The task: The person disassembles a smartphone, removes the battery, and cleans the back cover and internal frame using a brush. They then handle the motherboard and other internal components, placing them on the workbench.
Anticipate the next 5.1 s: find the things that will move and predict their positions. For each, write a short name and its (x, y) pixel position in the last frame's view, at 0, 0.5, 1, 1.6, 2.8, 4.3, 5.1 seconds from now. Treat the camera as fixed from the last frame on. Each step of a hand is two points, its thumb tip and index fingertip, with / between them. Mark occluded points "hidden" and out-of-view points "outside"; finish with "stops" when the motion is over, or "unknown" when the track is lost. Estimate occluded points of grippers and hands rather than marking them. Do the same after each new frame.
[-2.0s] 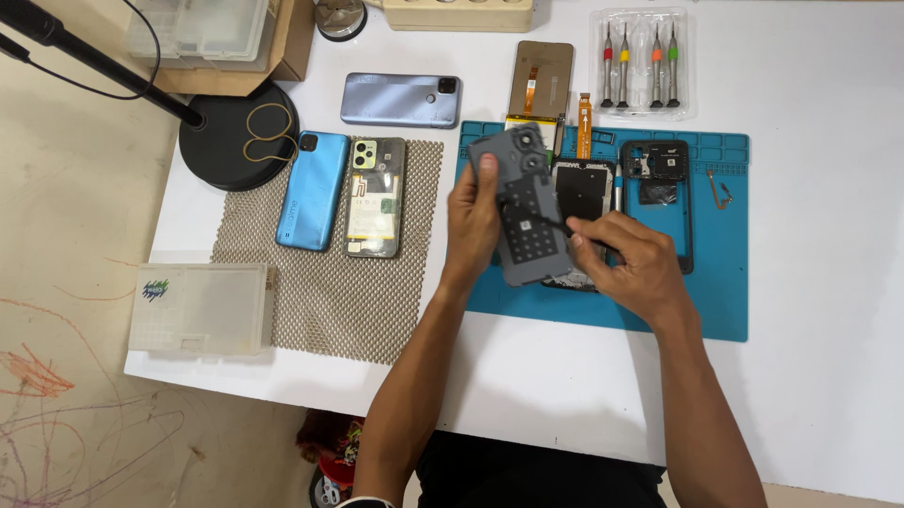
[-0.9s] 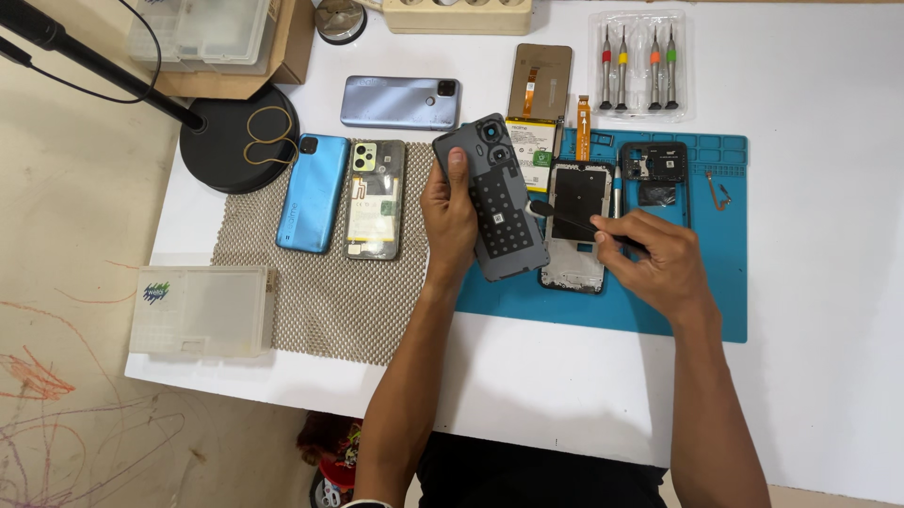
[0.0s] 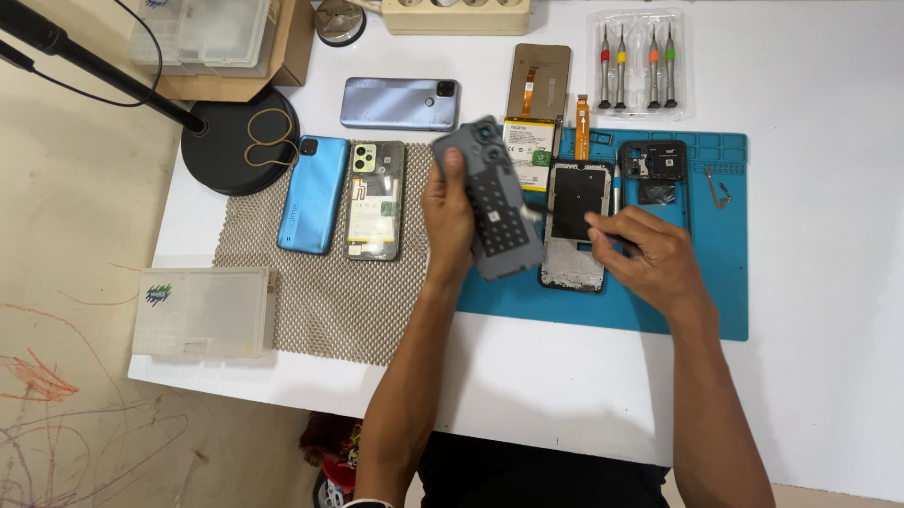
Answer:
gray phone back cover: (490, 199) (489, 198) (497, 203) (513, 231) (468, 172) stops
black toothbrush: (582, 226) (588, 240) (587, 244) (614, 195) (632, 178) (604, 197) (756, 167)
small scrap of clear tape: hidden hidden hidden hidden (540, 221) (571, 221) hidden
left hand: (457, 156)/(480, 162) (452, 155)/(478, 159) (468, 156)/(494, 168) (505, 170)/(526, 186) (459, 174)/(440, 149) (569, 212)/(575, 215) (550, 212)/(540, 216)
right hand: (591, 236)/(589, 218) (601, 247)/(598, 236) (596, 255)/(595, 249) (618, 206)/(621, 197) (635, 196)/(641, 193) (575, 226)/(575, 212) (747, 184)/(747, 187)

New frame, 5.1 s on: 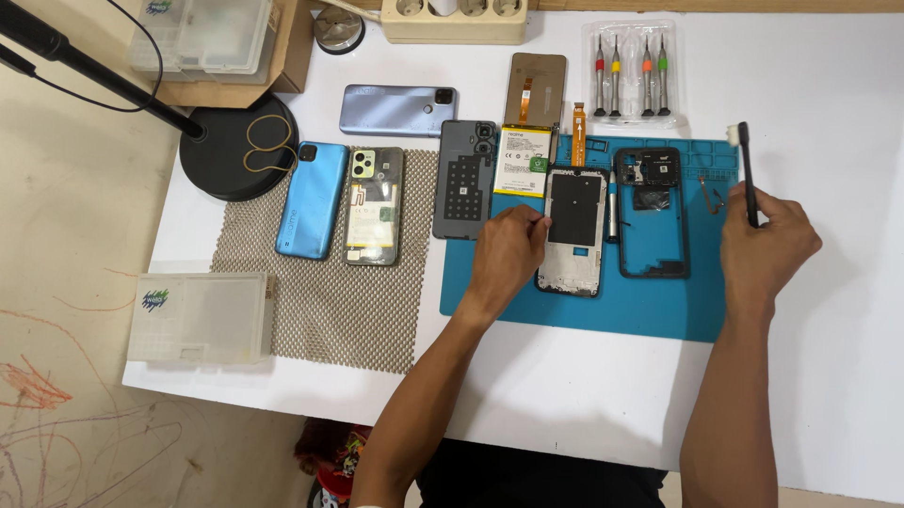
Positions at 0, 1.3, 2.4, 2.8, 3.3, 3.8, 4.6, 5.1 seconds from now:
black toothbrush: (747, 175) (759, 169) (592, 233) (594, 202) (600, 180) (542, 244) (578, 245) (543, 276)
silver and black phone midframe: (572, 231) (544, 204) (537, 212) (547, 225) (546, 226) (506, 194) (482, 182) (501, 191)
left hand: (547, 220)/(538, 224) (523, 203)/(533, 169) (502, 179)/(557, 186) (519, 188)/(567, 191) (524, 188)/(576, 193) (465, 165)/(527, 161) (436, 159)/(502, 146) (459, 167)/(527, 160)
right hand: (739, 191)/(739, 194) (745, 184)/(742, 188) (576, 237)/(564, 228) (590, 208)/(584, 189) (601, 197)/(601, 177) (551, 252)/(539, 242) (565, 259)/(567, 236) (548, 278)/(539, 260)

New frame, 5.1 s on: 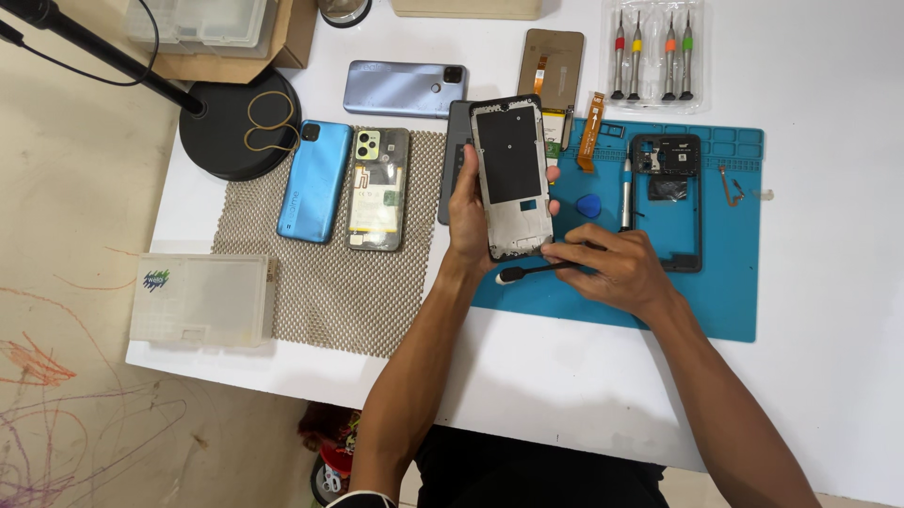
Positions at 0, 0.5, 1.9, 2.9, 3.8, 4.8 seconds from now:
black toothbrush: (551, 267) (540, 255) (752, 159) (576, 229) (563, 254) (609, 195)
silver and black phone midframe: (511, 178) (516, 179) (532, 187) (521, 185) (535, 193) (572, 217)
left hand: (468, 152)/(539, 146) (472, 151)/(543, 149) (491, 157)/(561, 157) (480, 157)/(544, 145) (490, 161)/(559, 154) (513, 175)/(589, 165)
right hand: (556, 269)/(548, 251) (559, 262)/(552, 246) (752, 184)/(756, 181) (588, 243)/(573, 223) (578, 263)/(559, 252) (612, 216)/(604, 196)

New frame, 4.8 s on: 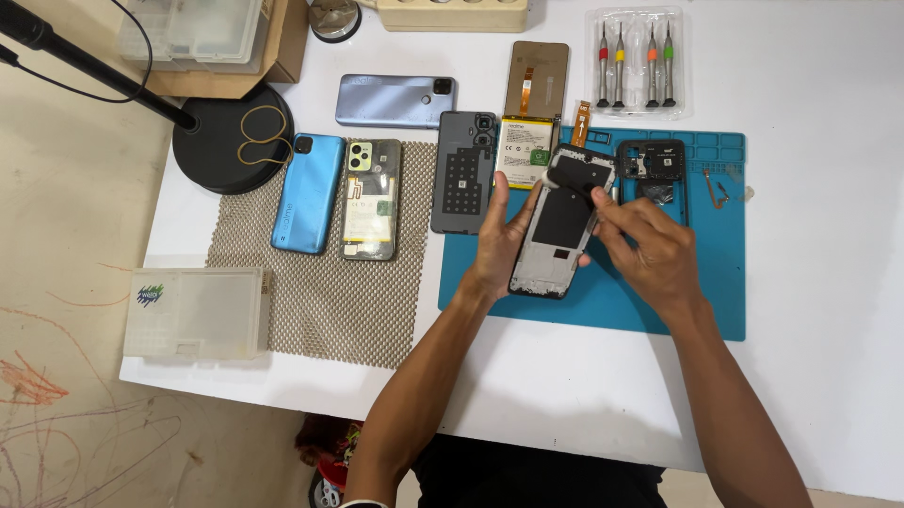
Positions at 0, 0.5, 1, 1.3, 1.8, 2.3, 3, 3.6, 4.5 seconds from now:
black toothbrush: (596, 199) (554, 270) (610, 182) (562, 250) (623, 184) (570, 265) (744, 155) (718, 162) (714, 173)
silver and black phone midframe: (561, 222) (539, 206) (559, 229) (545, 214) (556, 225) (513, 194) (497, 185) (463, 171) (447, 169)
white and yellow phone battery: (524, 151) (524, 151) (524, 151) (524, 151) (524, 151) (524, 151) (524, 151) (524, 151) (549, 151)
left hand: (503, 182)/(576, 171) (464, 178)/(547, 157) (506, 181)/(581, 179) (482, 174)/(560, 164) (530, 185)/(586, 189) (475, 161)/(536, 158) (456, 152)/(521, 145) (420, 140)/(484, 128) (402, 142)/(464, 125)
right hand: (600, 220)/(592, 201) (570, 275)/(549, 267) (612, 208)/(607, 179) (574, 261)/(557, 257) (620, 207)/(616, 188) (587, 276)/(571, 263) (741, 189)/(750, 175) (715, 173)/(728, 164) (524, 150)/(541, 146)

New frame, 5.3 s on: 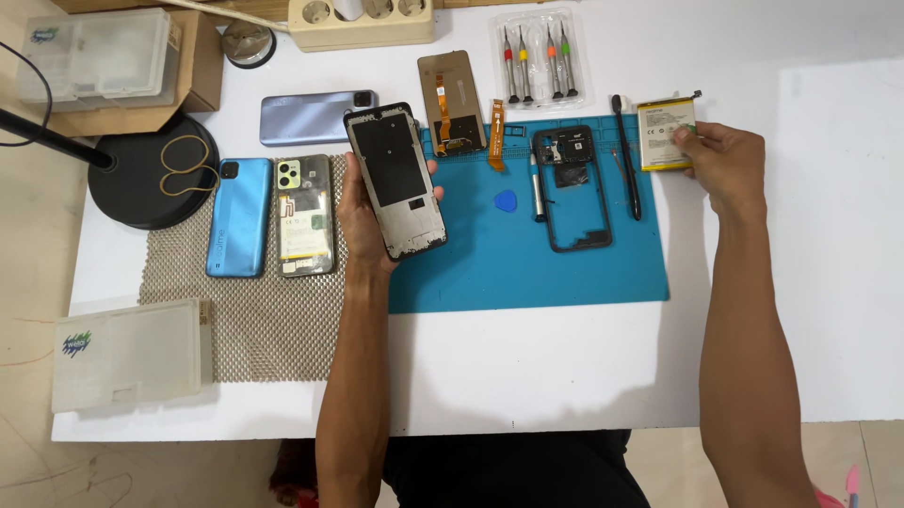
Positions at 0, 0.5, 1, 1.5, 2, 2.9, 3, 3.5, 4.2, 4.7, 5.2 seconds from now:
silver and black phone midframe: (395, 181) (397, 183) (379, 181) (349, 185) (400, 191) (447, 206) (447, 206) (445, 207) (447, 212) (409, 196) (407, 195)
white and yellow phone battery: (667, 134) (662, 133) (657, 137) (646, 141) stops
blue phone motherboard: hidden hidden hidden hidden hidden (456, 161) (456, 161) (453, 159) (453, 167) (408, 148) (406, 147)
left hand: (352, 157)/(410, 138) (350, 157)/(412, 142) (331, 157)/(394, 142) (295, 165)/(354, 146) (388, 165)/(392, 130) (438, 195)/(426, 152) (439, 195)/(426, 151) (441, 192)/(426, 147) (441, 190)/(433, 153) (390, 177)/(380, 147) (389, 175)/(376, 147)
right hand: (679, 131)/(691, 130) (673, 133)/(688, 129) (669, 120)/(683, 114) (409, 185)/(415, 147) (401, 204)/(404, 133) (469, 194)/(471, 137) (470, 195)/(472, 137) (469, 190)/(472, 134) (475, 157)/(476, 146) (566, 98)/(574, 92) (508, 144)/(505, 113)

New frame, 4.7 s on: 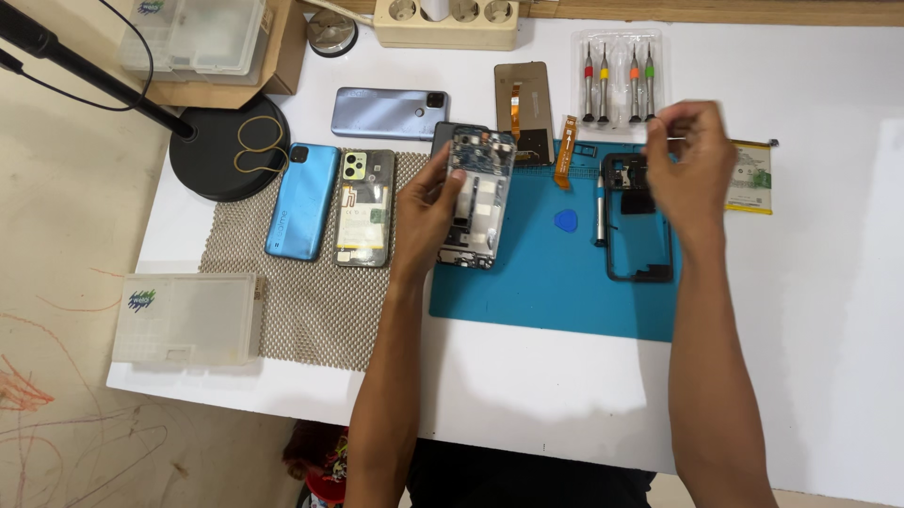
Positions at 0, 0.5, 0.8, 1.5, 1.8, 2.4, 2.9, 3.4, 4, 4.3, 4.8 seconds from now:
silver and black phone midframe: (476, 199) (474, 197) (497, 208) (505, 215) (505, 215) (505, 217) (505, 219) (506, 213) (506, 205) (519, 211) (497, 185)
blue phone motherboard: (483, 151) (481, 150) (510, 164) (520, 169) (519, 169) (522, 165) (529, 163) (566, 150) (570, 136) (550, 148) (584, 146)
left hand: (462, 178)/(455, 147) (461, 175)/(451, 146) (487, 188)/(482, 154) (500, 191)/(495, 157) (500, 187)/(493, 157) (502, 182)/(495, 159) (502, 183)/(498, 160) (487, 175)/(489, 157) (478, 173)/(490, 155) (506, 191)/(504, 159) (481, 177)/(473, 150)
right hand: (654, 123)/(664, 118) (582, 160)/(585, 129) (526, 202)/(544, 134) (529, 200)/(540, 152) (529, 198)/(539, 152) (527, 195)/(537, 148) (525, 198)/(539, 130) (556, 167)/(573, 121) (572, 156)/(583, 122) (562, 164)/(568, 128) (582, 158)/(591, 136)

